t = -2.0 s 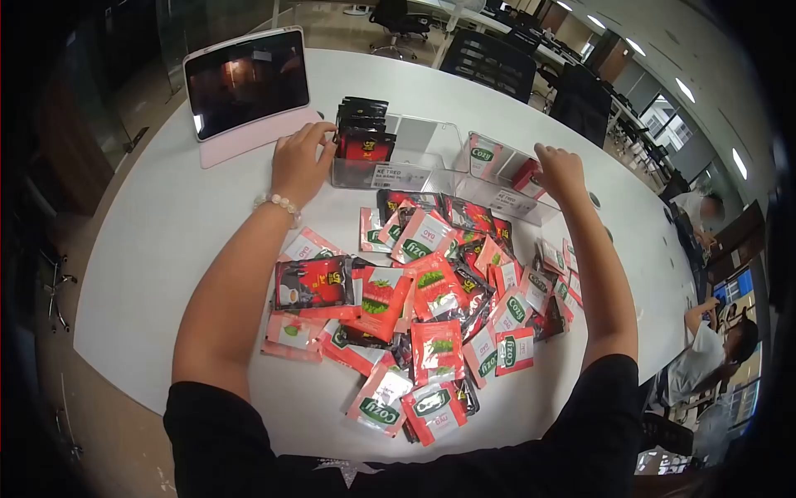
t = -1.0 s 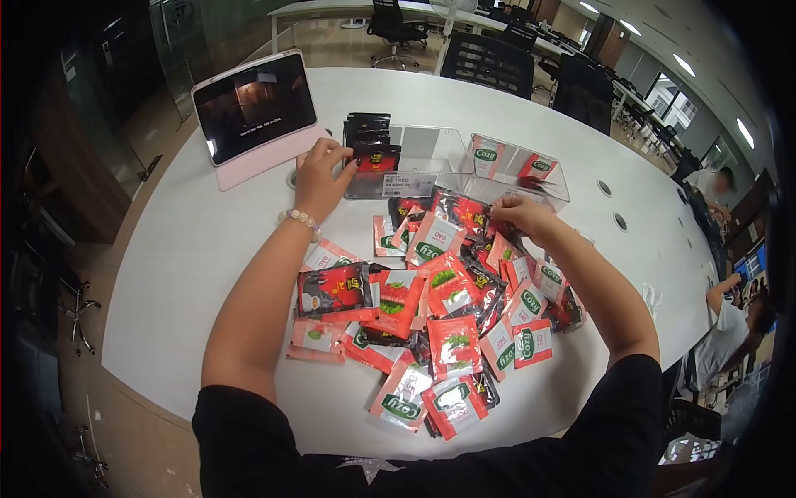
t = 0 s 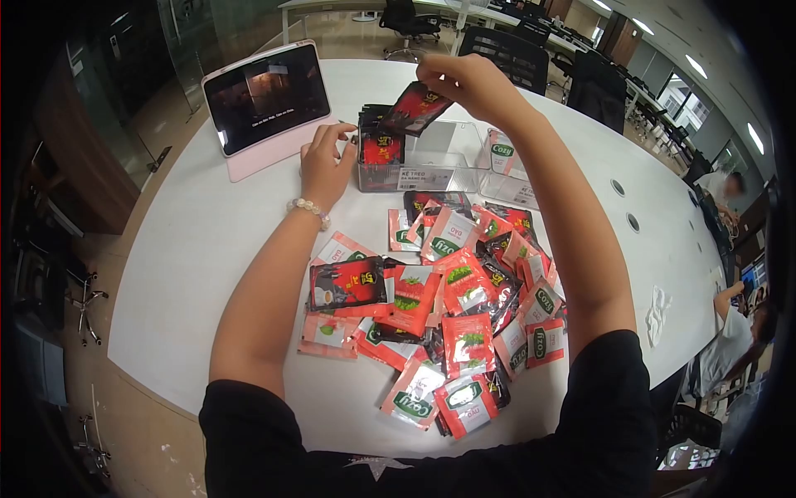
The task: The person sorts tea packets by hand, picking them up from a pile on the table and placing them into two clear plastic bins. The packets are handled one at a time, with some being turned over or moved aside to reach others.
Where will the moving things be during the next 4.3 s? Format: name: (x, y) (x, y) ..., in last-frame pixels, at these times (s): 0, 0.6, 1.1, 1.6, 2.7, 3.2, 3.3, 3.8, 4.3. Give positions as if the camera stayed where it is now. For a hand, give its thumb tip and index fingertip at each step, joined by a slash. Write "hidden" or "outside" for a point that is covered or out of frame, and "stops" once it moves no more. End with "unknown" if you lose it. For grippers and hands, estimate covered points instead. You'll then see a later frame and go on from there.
black and red sachet: (417, 108) (399, 134) (387, 153) stops
pink Cozy tea packet: hidden (284, 265) (279, 281) (308, 221) (501, 154) stops
pink Cozy tea packet: (578, 246) (578, 246) (578, 246) (578, 246) (578, 246) (578, 246) (578, 246) (576, 236) (544, 153)
left hand: (352, 146)/(354, 131) (191, 67)/(206, 47) (194, 66)/(209, 45) (189, 64)/(205, 45) (336, 143)/(338, 130) stops
right hand: (429, 82)/(427, 78) (335, 161)/(331, 147) (311, 286)/(293, 271) (337, 228)/(320, 212) (513, 146)/(513, 127) (602, 257)/(602, 249) (599, 242)/(598, 246) (588, 241)/(593, 220) (555, 156)/(556, 144)

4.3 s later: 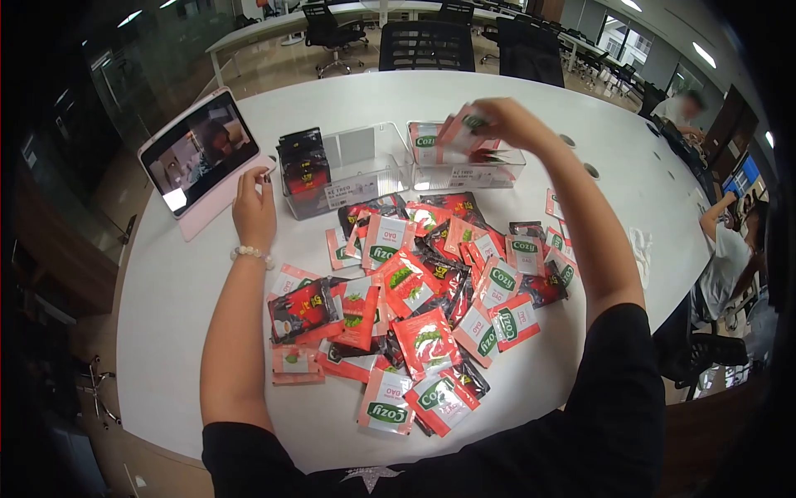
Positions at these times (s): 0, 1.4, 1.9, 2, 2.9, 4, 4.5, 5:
pink Cozy tea packet: (463, 131) (430, 147) (430, 147) (430, 147) hidden hidden hidden hidden
pink Cozy tea packet: (553, 203) (559, 207) (516, 134) (477, 134) (430, 149) stops
right hand: (475, 130)/(475, 117) (565, 214)/(565, 197) (530, 140)/(528, 135) (492, 138)/(488, 130) (467, 134)/(481, 123) (483, 150)/(470, 142) (494, 138)/(470, 129) (501, 137)/(476, 140)

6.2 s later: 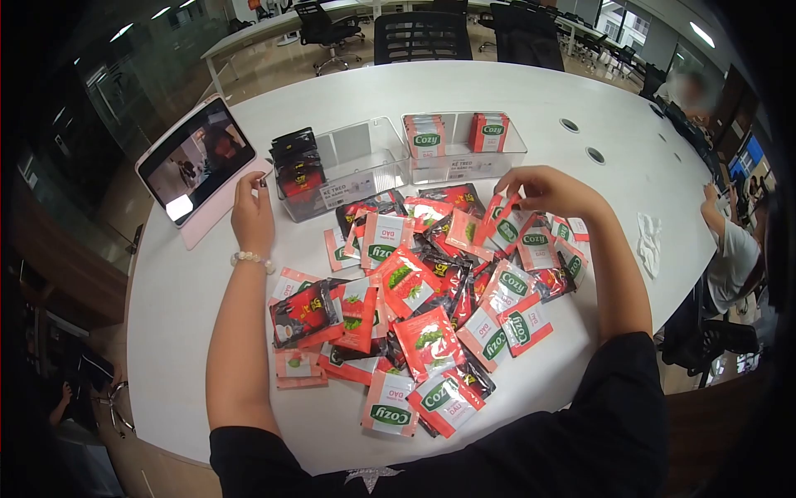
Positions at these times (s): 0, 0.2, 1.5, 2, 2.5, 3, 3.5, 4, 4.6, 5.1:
red Cozy tea packet: (501, 224) (505, 238) (504, 242) (498, 181) (490, 136) stops
pink Cozy tea packet: (468, 232) (468, 232) (468, 232) (468, 232) (468, 232) (468, 232) (467, 233) (440, 137) (431, 141) (423, 144)
pink Cozy tea packet: (387, 242) (387, 242) (387, 242) (387, 242) (387, 242) (387, 242) (387, 242) (387, 242) (387, 242) (357, 237)
right hand: (520, 209)/(503, 197) (517, 224)/(500, 214) (503, 234)/(484, 220) (510, 171)/(500, 165) (502, 130)/(502, 124) (502, 126)/(505, 115) (501, 239)/(480, 226) (455, 130)/(452, 125) (397, 191)/(394, 166) (389, 250)/(373, 240)

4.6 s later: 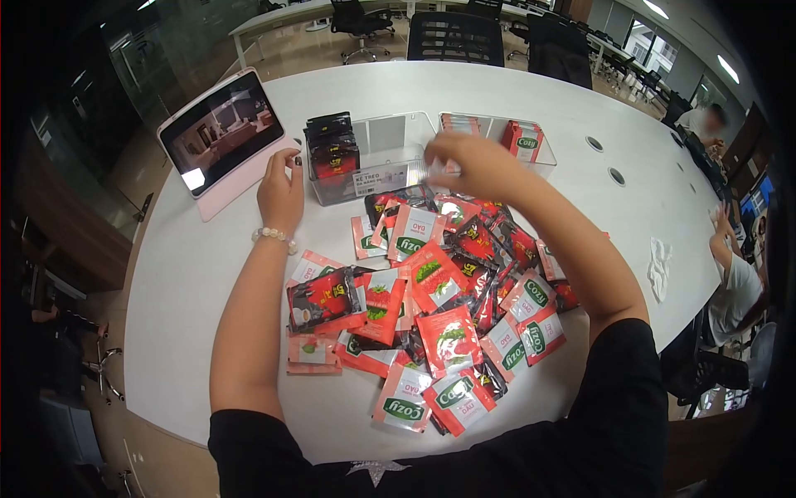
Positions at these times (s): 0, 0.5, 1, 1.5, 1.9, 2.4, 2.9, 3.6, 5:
pink Cozy tea packet: (417, 234) (387, 227) (475, 122) (461, 139) (456, 151) (456, 151) (456, 151) hidden hidden
pink Cozy tea packet: (366, 238) (366, 238) (366, 238) (366, 238) (366, 238) (353, 241) (472, 117) (464, 144) hidden
black and red sachet: (398, 200) (398, 200) (398, 200) (398, 200) (398, 200) (398, 200) (398, 200) (398, 200) (409, 188)
left hand: (295, 167)/(295, 153) (294, 165)/(295, 152) (296, 166)/(296, 153) (296, 166)/(296, 153) (296, 166)/(295, 154) (299, 167)/(296, 155) (299, 167)/(297, 156) (297, 167)/(297, 153) (320, 172)/(313, 159)
right hand: (434, 186)/(433, 161) (418, 244)/(403, 232) (494, 120)/(494, 115) (477, 147)/(480, 128) (386, 256)/(350, 228) (359, 245)/(349, 234) (495, 121)/(493, 121) (478, 161)/(484, 157) (417, 177)/(417, 172)

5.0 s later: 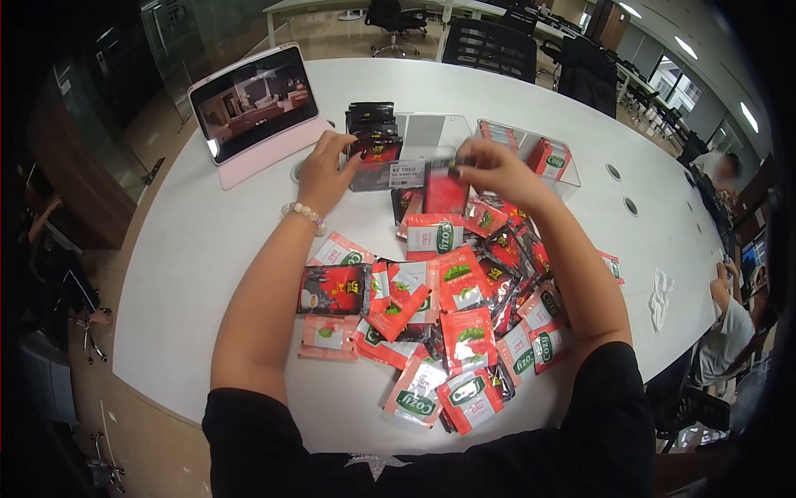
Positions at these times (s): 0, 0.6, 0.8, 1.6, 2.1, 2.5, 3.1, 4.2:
black and red sachet: (445, 187) (376, 150) (376, 150) hidden hidden hidden hidden hidden
black and red sachet: (408, 205) (407, 232) (393, 224) (375, 151) stops
black and red sachet: hidden hidden hidden (416, 202) (457, 137) (425, 133) (407, 128) (408, 125)
left hand: (358, 157)/(353, 143) (352, 156)/(341, 141) (350, 154)/(340, 140) (348, 151)/(342, 139) (348, 149)/(341, 139) (347, 148)/(340, 139) stops
right hand: (457, 177)/(459, 172) (412, 223)/(402, 191) (403, 236)/(395, 202) (430, 205)/(412, 169) (468, 159)/(468, 138) (432, 120)/(416, 110) (415, 115)/(415, 102) (425, 220)/(423, 208)

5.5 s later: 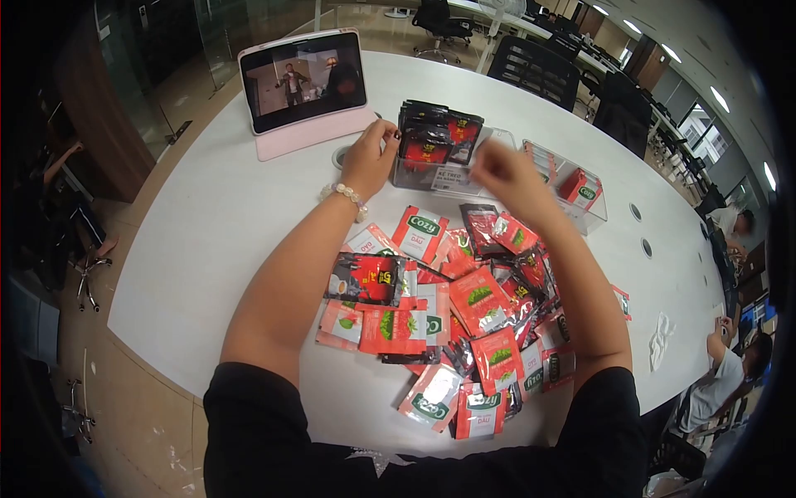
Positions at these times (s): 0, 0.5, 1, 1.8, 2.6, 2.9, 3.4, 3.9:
black and red sachet: (363, 278) (362, 278) (370, 266) (447, 163) (461, 139) stops
left hand: (396, 139)/(392, 135) (393, 139)/(389, 133) (392, 138)/(389, 134) (393, 139)/(389, 136) (393, 140)/(390, 135) (354, 106)/(357, 106) outside unknown
right hand: (471, 174)/(483, 171) (410, 257)/(420, 253) (413, 248)/(418, 249) (479, 154)/(478, 141) (472, 130)/(469, 113) (571, 226)/(567, 200) (584, 355)/(603, 319) (614, 301)/(617, 292)

